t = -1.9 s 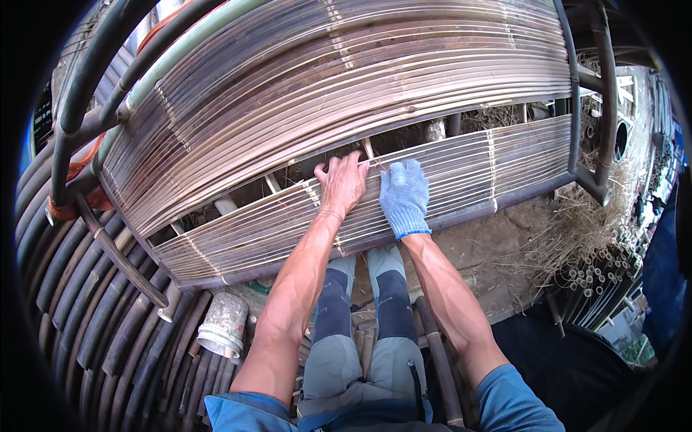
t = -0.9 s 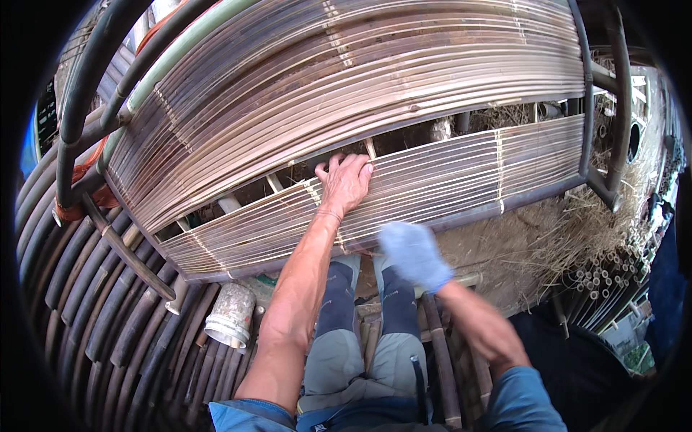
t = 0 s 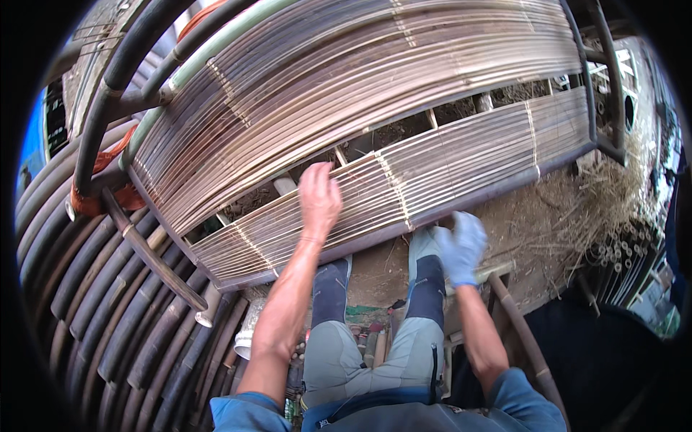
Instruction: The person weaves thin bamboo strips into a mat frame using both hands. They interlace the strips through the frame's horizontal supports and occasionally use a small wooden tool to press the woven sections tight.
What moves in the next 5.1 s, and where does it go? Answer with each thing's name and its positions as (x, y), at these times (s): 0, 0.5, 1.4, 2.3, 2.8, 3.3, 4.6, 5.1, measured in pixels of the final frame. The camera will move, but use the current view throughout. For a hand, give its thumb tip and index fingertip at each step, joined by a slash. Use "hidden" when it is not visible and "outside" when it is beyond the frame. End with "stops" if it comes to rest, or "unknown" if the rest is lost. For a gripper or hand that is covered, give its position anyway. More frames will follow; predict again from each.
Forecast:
thin copper-colored binding cord: hidden (409, 240) (335, 161) (350, 160) (398, 228) (418, 219) (348, 205) (385, 206)
left hand: (337, 181)/(335, 163) (344, 199)/(352, 181) (334, 169)/(336, 170) (351, 165)/(351, 164) (337, 167)/(333, 157) (359, 194)/(343, 165) (367, 196)/(347, 170) (384, 167)/(379, 146)
right hand: (451, 230)/(469, 217) (424, 259)/(423, 250) (444, 132)/(431, 125) (359, 176)/(353, 162) (473, 305)/(482, 307) (474, 274)/(488, 262) (356, 237)/(355, 232) (397, 234)/(397, 228)

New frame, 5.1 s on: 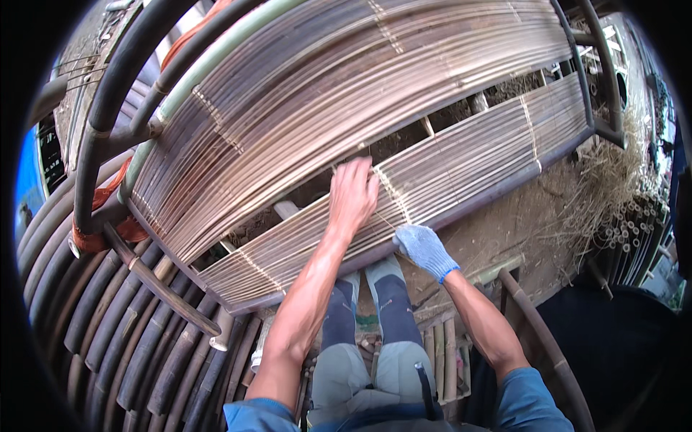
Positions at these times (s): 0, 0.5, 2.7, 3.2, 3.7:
thin copper-colored binding cord: (384, 219) (415, 250) hidden hidden hidden
thin copper-colored binding cord: hidden hidden (231, 247) (244, 279) (307, 258)
left hand: (378, 181)/(369, 160) (361, 144)/(366, 147) (234, 252)/(238, 249) (231, 275)/(235, 272) (253, 269)/(239, 247)
right hand: (400, 245)/(399, 239) (452, 243)/(452, 248) (237, 254)/(228, 244) (259, 295)/(255, 285) (347, 306)/(355, 289)

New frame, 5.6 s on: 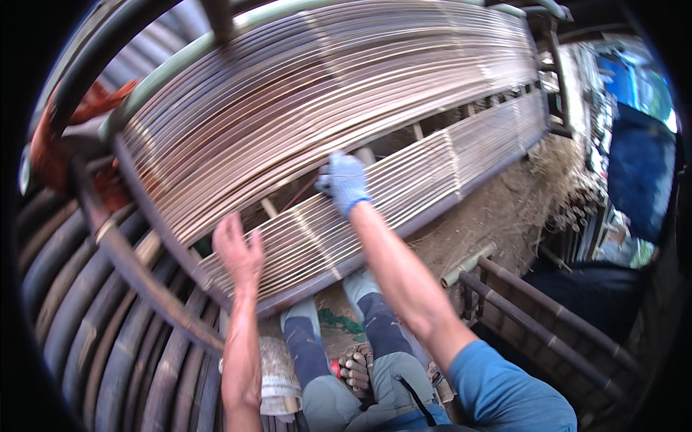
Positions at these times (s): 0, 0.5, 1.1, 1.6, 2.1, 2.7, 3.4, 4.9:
thin copper-colored binding cord: hidden hidden (325, 198) (271, 198) (277, 224) hidden hidden (279, 207)
left hand: (256, 232)/(236, 214) (253, 227)/(250, 224) (295, 219)/(289, 206) (264, 208)/(263, 205) (276, 235)/(275, 232) (251, 224)/(247, 223) (252, 229)/(248, 225) (279, 217)/(279, 217)
right hand: (324, 158)/(323, 169) (350, 194)/(351, 196) (507, 180)/(501, 173) (279, 199)/(284, 199) (287, 241)/(284, 230) (413, 196)/(429, 174) (384, 154)/(386, 145) (327, 173)/(322, 191)

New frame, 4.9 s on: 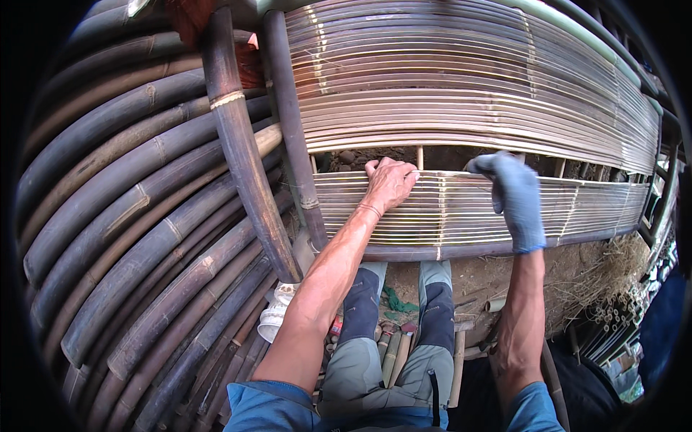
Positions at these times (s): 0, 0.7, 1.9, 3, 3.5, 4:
thin copper-colored binding cord: hidden hidden (540, 252) (595, 245) (574, 198) (537, 165)
thin copper-colored binding cord: (443, 172) (429, 205) hidden hidden hidden hidden
left hand: (417, 176)/(415, 175) (431, 182)/(420, 173) (542, 229)/(559, 221) (565, 222)/(570, 209) (565, 187)/(563, 183) (535, 168)/(528, 164)
right hand: (504, 169)/(490, 181) (458, 244)/(450, 244) (540, 269)/(535, 273) (644, 307)/(642, 305) (595, 223)/(590, 223) (547, 170)/(543, 171)

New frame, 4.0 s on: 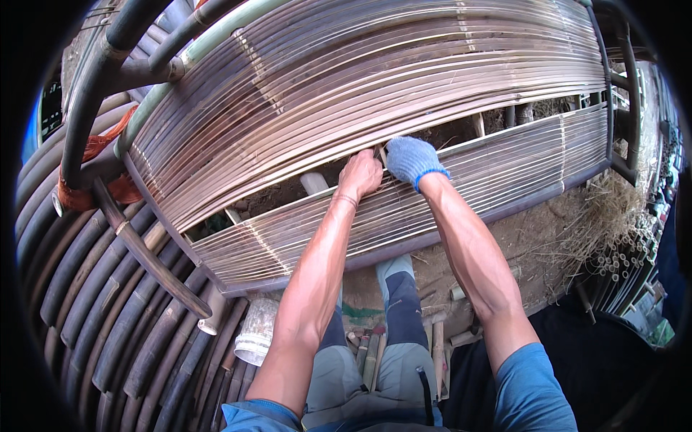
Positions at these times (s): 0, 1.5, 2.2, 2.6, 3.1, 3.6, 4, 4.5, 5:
thin copper-colored binding cord: hidden hidden hidden hidden hidden (548, 214) (444, 124) (469, 131) (496, 201)
thin copper-colored binding cord: (382, 154) (395, 175) (373, 208) (408, 200) hidden hidden hidden hidden hidden
left hand: (375, 161)/(372, 159) (380, 174)/(376, 165) (381, 173)/(379, 171) (377, 174)/(375, 169) (392, 181)/(385, 156) (495, 167)/(500, 145) (441, 139)/(433, 140) (472, 138)/(463, 139) (464, 143)/(453, 143)
right hand: (397, 156)/(398, 156) (406, 193)/(412, 196) (385, 247)/(381, 238) (463, 230)/(454, 236) (541, 171)/(559, 151) (572, 225)/(568, 220) (514, 116)/(512, 121) (482, 138)/(480, 131) (528, 266)/(530, 265)

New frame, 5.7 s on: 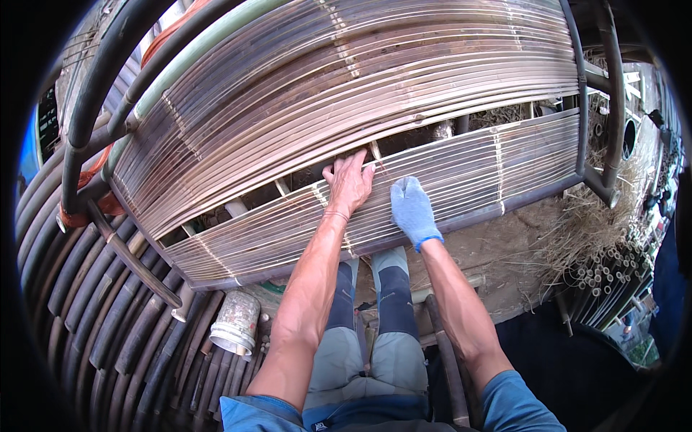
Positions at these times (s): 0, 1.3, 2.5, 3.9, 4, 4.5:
thin copper-colored binding cord: hidden hidden (497, 106) (527, 166) (523, 176) (530, 125)
left hand: (371, 166)/(364, 153) (372, 166)/(366, 157) (493, 116)/(484, 111) (525, 137)/(510, 116) (523, 139)/(507, 116) (512, 138)/(502, 109)
right hand: (392, 187)/(395, 190) (478, 255)/(474, 257) (548, 109)/(546, 112) (556, 218)/(553, 213) (556, 232)/(554, 229) (531, 141)/(546, 128)

